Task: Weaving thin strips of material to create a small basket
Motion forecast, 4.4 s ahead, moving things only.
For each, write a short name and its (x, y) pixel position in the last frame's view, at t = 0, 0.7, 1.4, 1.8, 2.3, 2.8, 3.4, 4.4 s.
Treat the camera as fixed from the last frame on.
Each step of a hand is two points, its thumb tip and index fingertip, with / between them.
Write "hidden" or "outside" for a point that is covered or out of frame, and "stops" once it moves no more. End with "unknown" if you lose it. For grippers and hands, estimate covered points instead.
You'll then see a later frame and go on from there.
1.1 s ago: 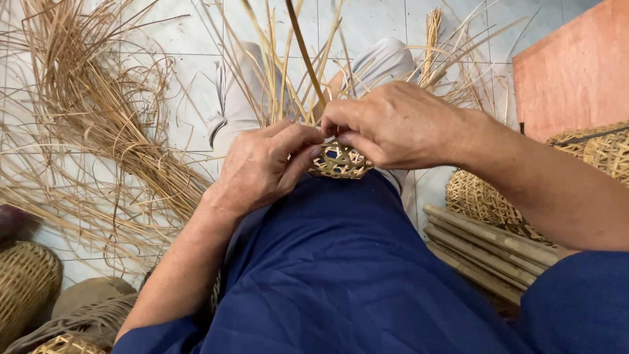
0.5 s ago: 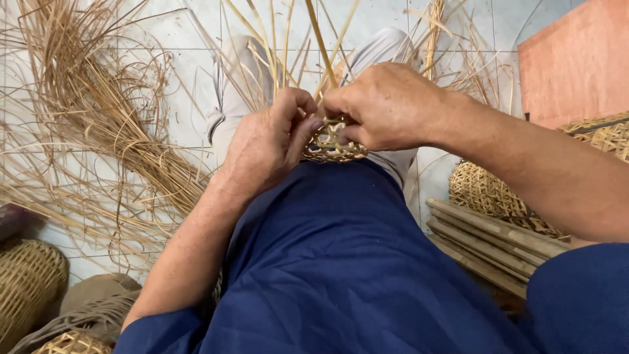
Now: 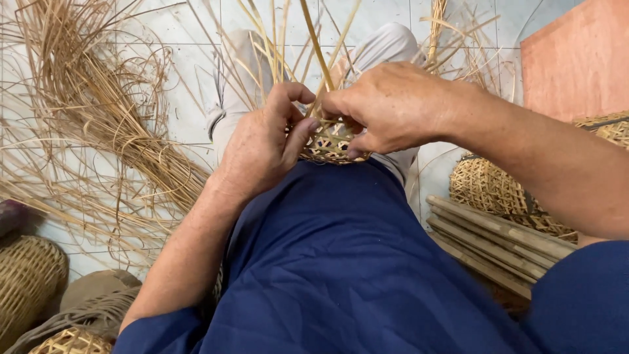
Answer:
small partly woven bamboo basket: (330, 140) (332, 113) (326, 107) (334, 123) (336, 135) (324, 138) (323, 139) (319, 150)
left hand: (314, 126)/(307, 101) (306, 86)/(307, 79) (309, 65)/(314, 60) (313, 102)/(317, 72) (312, 121)/(310, 105) (255, 125)/(245, 112) (262, 155)/(265, 139) (367, 84)/(362, 66)
right hand: (354, 154)/(340, 123) (334, 85)/(333, 99) (339, 103)/(343, 80) (333, 98)/(343, 115) (332, 123)/(322, 121) (332, 127)/(330, 130) (334, 126)/(326, 129) (315, 141)/(310, 142)

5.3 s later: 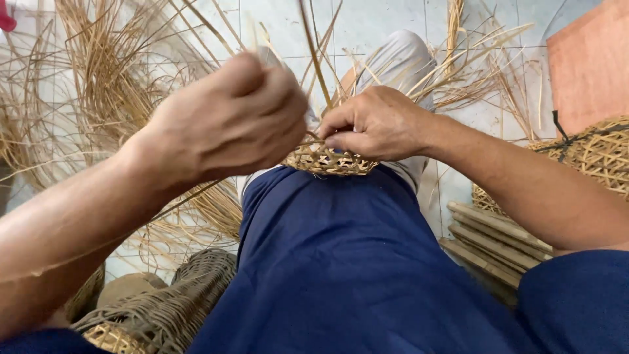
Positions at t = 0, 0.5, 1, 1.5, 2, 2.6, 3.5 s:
small partly woven bamboo basket: (329, 155) (328, 147) (326, 154) (331, 149) (333, 152) (329, 153) (340, 140)
left hand: (291, 107)/(277, 107) (170, 192)/(167, 193) unknown
right hand: (328, 142)/(322, 143) (335, 133)/(328, 132) (330, 140)/(326, 143) (338, 133)/(329, 136) (332, 150)/(332, 139) (329, 145)/(325, 140) (346, 155)/(349, 131)

